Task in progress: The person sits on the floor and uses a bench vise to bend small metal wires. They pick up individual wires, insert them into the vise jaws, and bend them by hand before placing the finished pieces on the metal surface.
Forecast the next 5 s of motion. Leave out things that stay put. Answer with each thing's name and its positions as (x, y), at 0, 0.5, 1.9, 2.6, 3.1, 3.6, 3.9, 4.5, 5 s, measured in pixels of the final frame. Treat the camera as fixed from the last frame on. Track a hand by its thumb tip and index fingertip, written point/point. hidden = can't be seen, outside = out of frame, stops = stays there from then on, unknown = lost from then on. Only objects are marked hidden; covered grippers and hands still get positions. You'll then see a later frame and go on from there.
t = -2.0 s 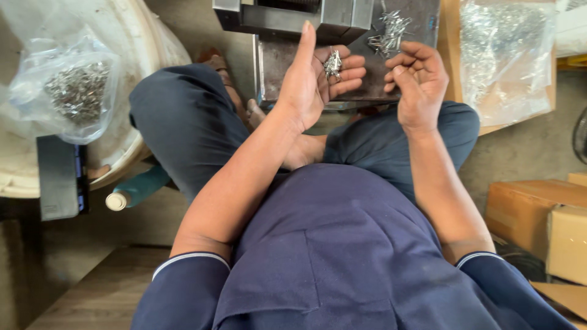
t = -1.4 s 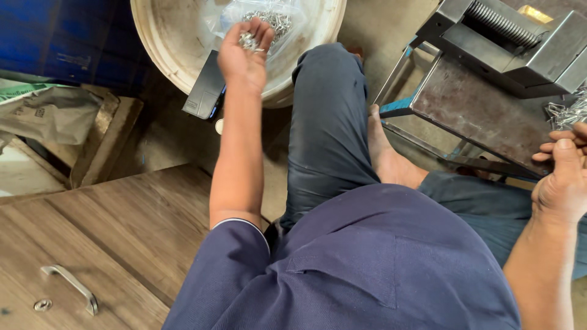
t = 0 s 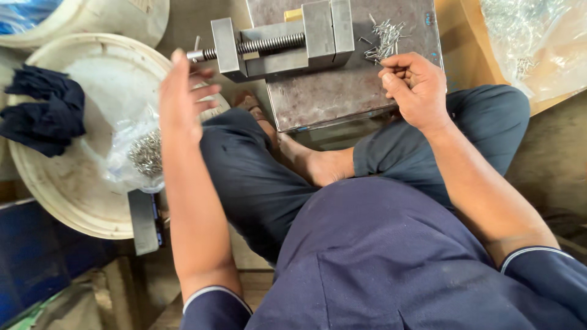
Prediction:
left hand: (177, 64)/(191, 69) (172, 41)/(189, 50) (207, 59)/(200, 40) (232, 90)/(223, 83) (330, 100)/(324, 90) (347, 82)/(343, 76) (367, 75)/(361, 65) (370, 88)/(367, 75) (375, 87)/(371, 55)
right hand: (387, 75)/(385, 63) (385, 76)/(385, 65) (383, 75)/(383, 64) (380, 65)/(380, 52) (355, 77)/(366, 50) (422, 52)/(421, 43) (406, 66)/(409, 58) (399, 67)/(399, 64) (399, 61)/(399, 57)

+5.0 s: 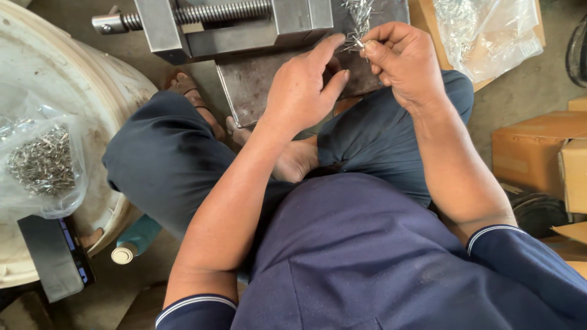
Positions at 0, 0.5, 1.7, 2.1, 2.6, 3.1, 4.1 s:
small metal wire: (359, 43) (350, 49) (347, 52) (348, 56) (349, 53) (345, 58) (347, 46)
left hand: (347, 76)/(341, 38) (353, 65)/(347, 45) (342, 57)/(341, 58) (346, 59)/(348, 58) (346, 58)/(341, 66) (341, 59)/(333, 80) (337, 51)/(340, 61)
right hand: (368, 45)/(366, 40) (355, 46)/(354, 44) (354, 58)/(348, 46) (351, 58)/(353, 51) (356, 52)/(353, 49) (349, 60)/(350, 53) (360, 43)/(360, 38)

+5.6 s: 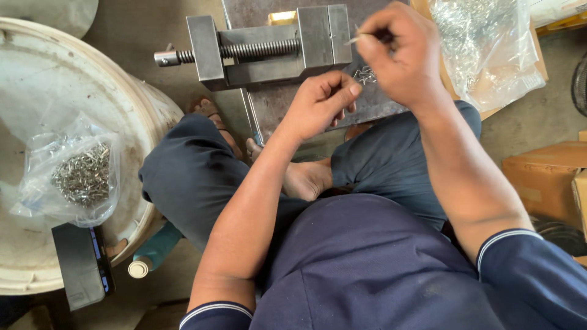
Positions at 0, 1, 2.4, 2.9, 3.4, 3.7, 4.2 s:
small metal wire: (352, 40) (335, 31) hidden hidden hidden hidden hidden
left hand: (357, 87)/(354, 97) (365, 96)/(353, 101) (333, 83)/(326, 83) (334, 82)/(323, 84) (336, 85)/(318, 83) (338, 86)/(319, 84) (344, 95)/(339, 91)
right hand: (366, 37)/(370, 37) (345, 23)/(350, 23) (362, 74)/(364, 65) (365, 81)/(363, 73) (357, 88)/(356, 82) stops

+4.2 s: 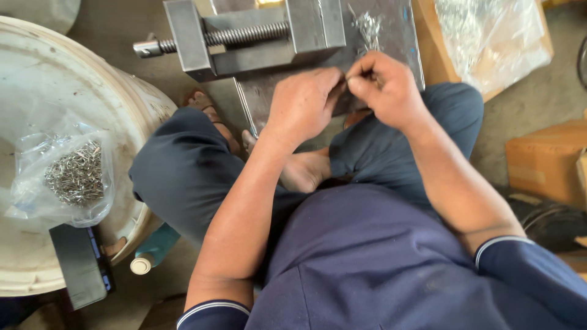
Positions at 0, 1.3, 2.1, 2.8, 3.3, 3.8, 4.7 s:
small metal wire: (346, 79) hidden hidden hidden (320, 5) stops
small metal wire: hidden hidden (357, 63) (347, 69) outside hidden hidden
left hand: (340, 87)/(335, 84) (340, 83)/(335, 72) (346, 81)/(337, 67) (345, 77)/(339, 77) (350, 82)/(342, 66) (340, 80)/(335, 67) (348, 81)/(342, 69)
right hand: (350, 81)/(352, 76) (378, 45)/(377, 39) (360, 63)/(363, 60) (351, 72)/(352, 64) outside (362, 25)/(371, 31) (358, 71)/(362, 66)

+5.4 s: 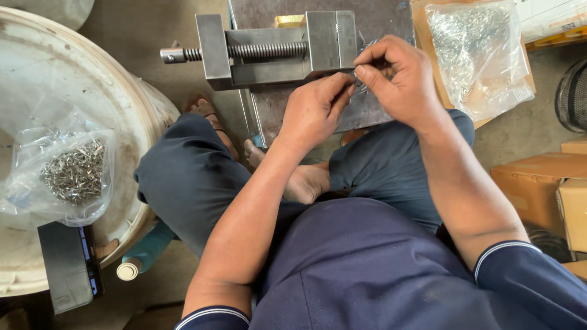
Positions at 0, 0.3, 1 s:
small metal wire: (354, 74) (356, 80) (342, 13)
right hand: (360, 68)/(363, 62) (363, 81)/(364, 72) (353, 12)/(354, 9)

